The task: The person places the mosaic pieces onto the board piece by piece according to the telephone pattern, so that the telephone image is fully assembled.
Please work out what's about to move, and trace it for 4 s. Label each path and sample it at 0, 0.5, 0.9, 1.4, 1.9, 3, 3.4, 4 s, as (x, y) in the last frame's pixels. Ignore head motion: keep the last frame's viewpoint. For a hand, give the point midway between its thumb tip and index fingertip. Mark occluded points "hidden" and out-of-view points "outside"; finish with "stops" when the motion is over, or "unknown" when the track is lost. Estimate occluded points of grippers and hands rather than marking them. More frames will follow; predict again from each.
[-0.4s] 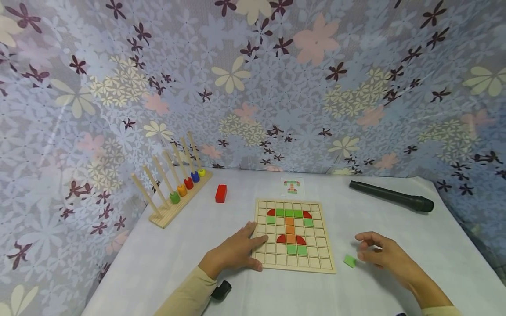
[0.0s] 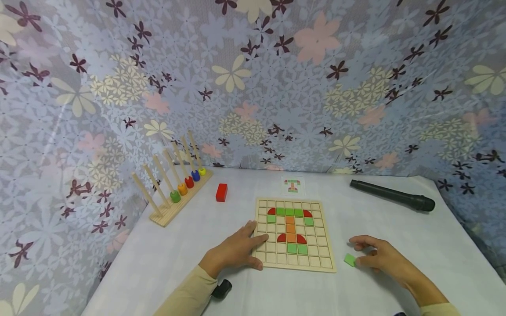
green square mosaic tile: (350, 260) (349, 259) (351, 259) (353, 242) (343, 226) (298, 222) (281, 238) (282, 248)
right hand: (356, 249) (350, 256) (351, 259) (353, 240) (345, 224) (304, 223) (288, 239) (287, 247)

